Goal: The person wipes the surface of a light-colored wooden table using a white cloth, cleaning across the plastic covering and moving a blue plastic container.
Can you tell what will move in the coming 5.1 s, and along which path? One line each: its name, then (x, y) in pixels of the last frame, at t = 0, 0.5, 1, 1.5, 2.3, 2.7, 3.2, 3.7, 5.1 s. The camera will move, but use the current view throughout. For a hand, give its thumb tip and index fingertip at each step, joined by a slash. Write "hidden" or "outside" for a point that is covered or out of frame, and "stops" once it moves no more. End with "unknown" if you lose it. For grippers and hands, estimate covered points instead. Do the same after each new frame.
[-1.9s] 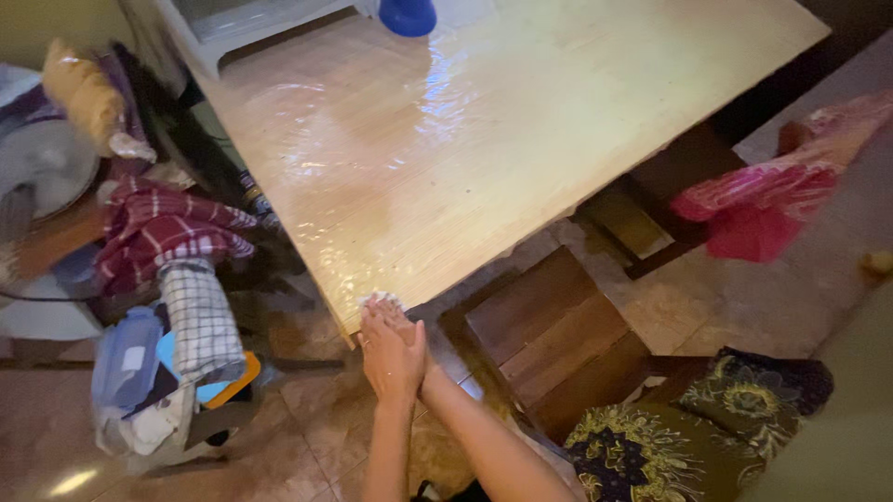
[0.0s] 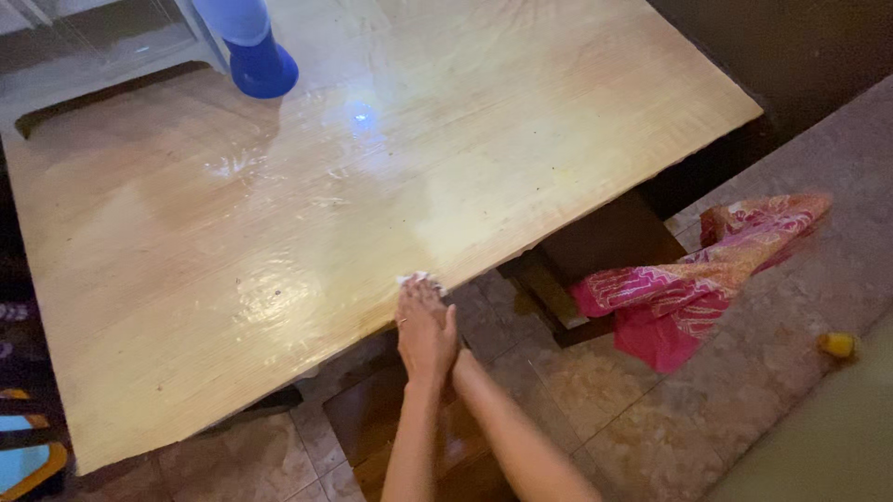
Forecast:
white wiping cloth: (420, 284) (373, 302) (377, 291) (465, 244) (510, 222) (473, 215) (460, 202) (512, 171) (490, 187)
left hand: (452, 309)/(406, 286) (412, 322)/(363, 299) (421, 302)/(375, 292) (515, 250)/(465, 239) (555, 228)/(510, 215) (514, 225)/(467, 217) (487, 207)/(448, 207) (491, 178)/(479, 182) (523, 165)/(507, 170)

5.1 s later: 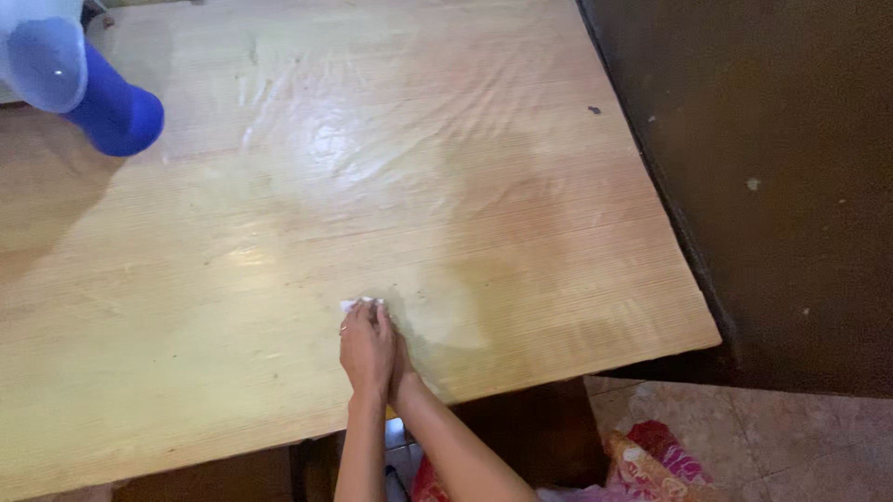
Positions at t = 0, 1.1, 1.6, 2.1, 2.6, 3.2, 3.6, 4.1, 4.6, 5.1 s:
white wiping cloth: (364, 307) (402, 297) (527, 267) (648, 265) (652, 285) (510, 328) (438, 354) (465, 355) (608, 333) (676, 319)
left hand: (379, 308)/(369, 303) (414, 307)/(400, 291) (545, 279)/(529, 264) (672, 282)/(658, 263) (682, 308)/(663, 280) (532, 355)/(515, 330) (465, 383)/(443, 361) (505, 376)/(477, 361) (641, 352)/(609, 332) (717, 341)/(685, 321)
right hand: (362, 336)/(367, 309) (399, 332)/(391, 303) (529, 298)/(530, 279) (639, 299)/(640, 284) (629, 317)/(630, 301) (497, 358)/(497, 336) (430, 386)/(427, 363) (461, 388)/(455, 367) (608, 362)/(605, 340) (673, 347)/(665, 330)

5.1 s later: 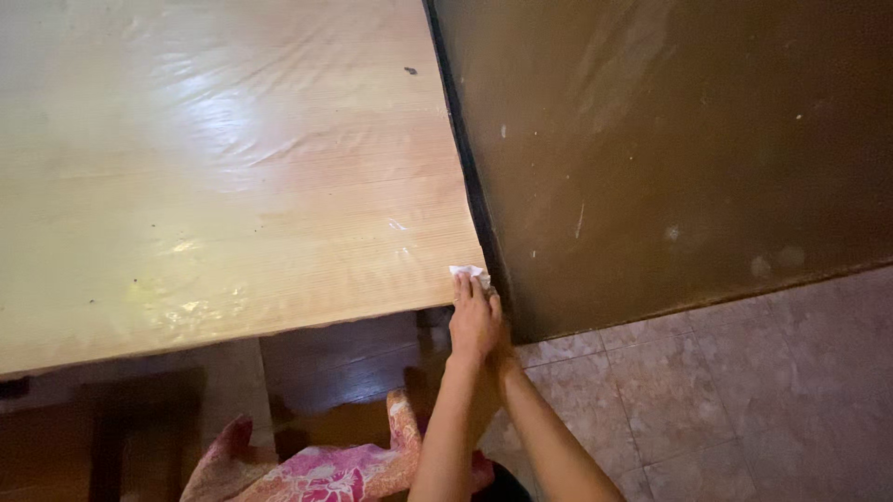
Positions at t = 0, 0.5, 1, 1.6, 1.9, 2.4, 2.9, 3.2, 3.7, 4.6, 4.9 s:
white wiping cloth: (470, 276) (451, 235) (432, 157) (446, 105) (444, 112) (385, 149) (374, 164) (348, 184) (314, 190) (229, 164) (278, 123)
left hand: (493, 295)/(471, 276) (471, 254)/(449, 234) (446, 165)/(429, 149) (455, 113)/(433, 97) (457, 127)/(434, 105) (405, 170)/(377, 155) (394, 186)/(362, 165) (368, 208)/(336, 190) (324, 215)/(294, 191) (260, 167)/(220, 156) (305, 136)/(268, 110)
right hand: (472, 306)/(471, 290) (444, 268)/(454, 241) (451, 184)/(446, 170) (457, 128)/(448, 115) (442, 148)/(446, 132) (376, 183)/(380, 161) (361, 203)/(363, 177) (334, 221)/(335, 193) (297, 230)/(297, 200) (229, 204)/(220, 174) (279, 162)/(276, 134)

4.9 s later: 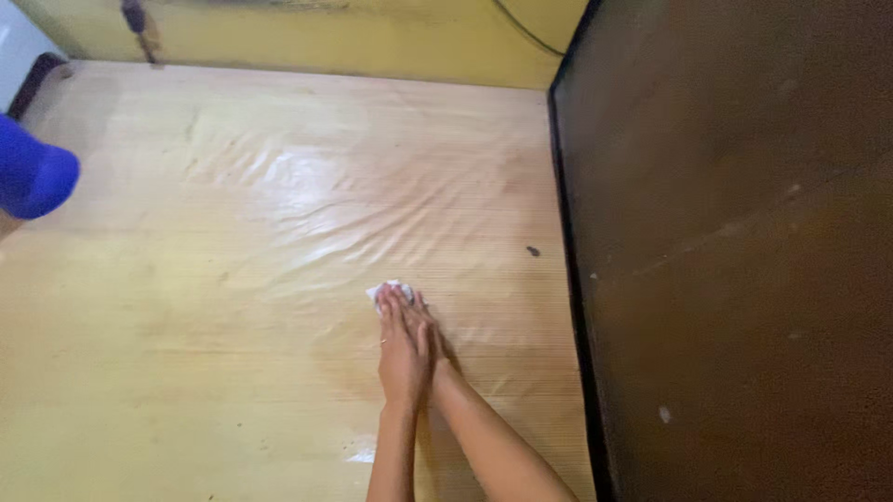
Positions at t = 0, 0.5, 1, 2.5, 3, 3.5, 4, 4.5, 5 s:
white wiping cloth: (392, 293) (537, 257) (549, 260) (540, 185) (552, 145) (535, 180) (522, 245) (518, 180) (529, 105)
left hand: (425, 324)/(389, 292) (559, 285)/(533, 247) (564, 292)/(543, 257) (552, 213)/(535, 176) (564, 171)/(545, 139) (547, 212)/(531, 183) (529, 278)/(518, 233) (526, 204)/(514, 163) (535, 133)/(524, 95)
right hand: (382, 326)/(384, 293) (518, 279)/(531, 251) (527, 278)/(540, 255) (519, 206)/(534, 184) (533, 162)/(548, 142) (516, 199)/(535, 177) (492, 267)/(514, 246) (490, 206)/(511, 183) (500, 132)/(513, 103)

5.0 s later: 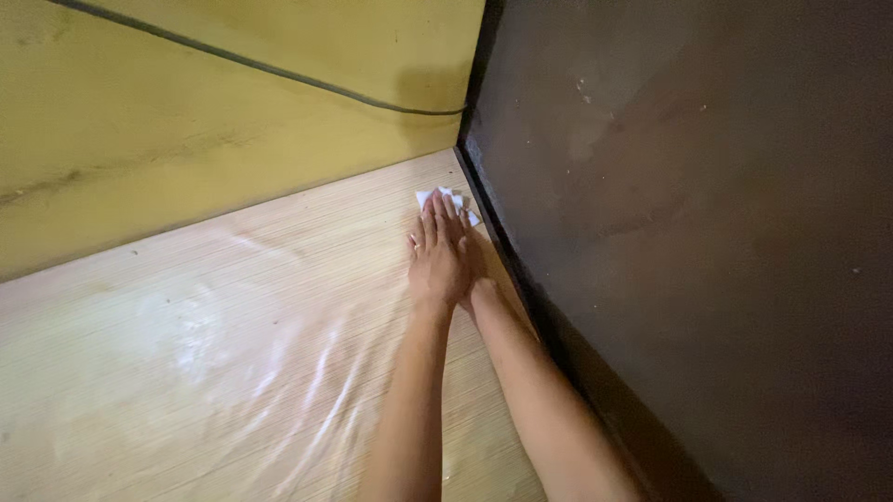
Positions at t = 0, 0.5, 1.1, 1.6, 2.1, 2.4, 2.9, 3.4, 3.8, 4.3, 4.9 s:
white wiping cloth: (445, 204) (469, 247) (474, 328) (348, 321) (434, 290) (521, 310) (439, 362) (430, 394) (543, 368) (493, 409) (520, 417)
left hand: (466, 239)/(434, 196) (486, 284)/(456, 255) (475, 367)/(461, 326) (365, 359)/(333, 324) (457, 324)/(432, 290) (545, 344)/(526, 306) (458, 407)/(434, 365) (465, 429)/(435, 392) (580, 396)/(543, 359) (539, 413)/(501, 373) (529, 434)/(491, 402)
right hand: (421, 245)/(424, 205) (441, 289)/(451, 243) (445, 362)/(461, 324) (332, 359)/(346, 317) (427, 323)/(443, 287) (517, 332)/(538, 299) (435, 408)/(441, 361) (423, 438)/(418, 396) (532, 391)/(538, 363) (516, 435)/(490, 392) (497, 432)/(496, 401)

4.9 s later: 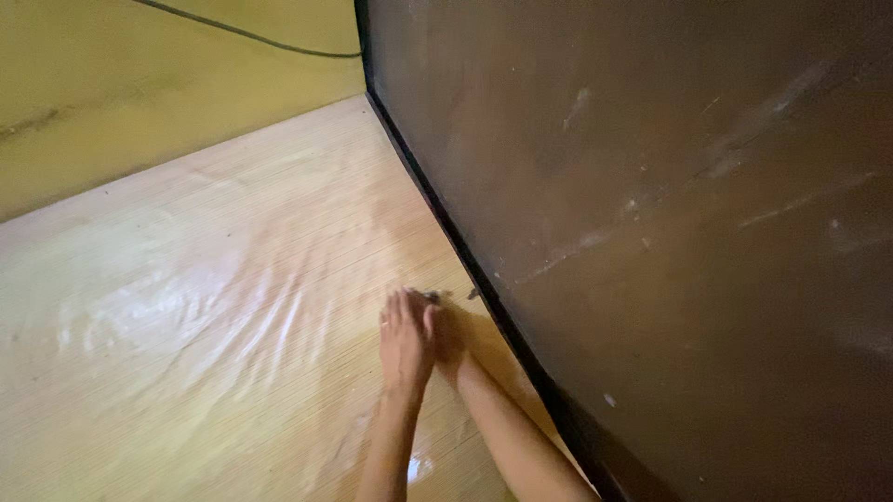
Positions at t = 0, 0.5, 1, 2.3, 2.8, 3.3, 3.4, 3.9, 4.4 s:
white wiping cloth: (424, 297) (476, 284) (399, 328) (404, 319) (427, 295) (416, 300) (388, 334) (390, 299) (450, 245)
left hand: (429, 306)/(399, 287) (445, 302)/(409, 285) (405, 334)/(374, 319) (403, 329)/(371, 321) (453, 323)/(422, 303) (442, 309)/(413, 290) (416, 317)/(387, 303) (404, 320)/(377, 305) (433, 294)/(401, 278)
right hand: (407, 312)/(406, 290) (466, 294)/(469, 287) (380, 345)/(381, 333) (385, 357)/(387, 324) (429, 326)/(426, 293) (417, 322)/(418, 296) (400, 338)/(397, 321) (383, 328)/(375, 305) (435, 266)/(427, 243)

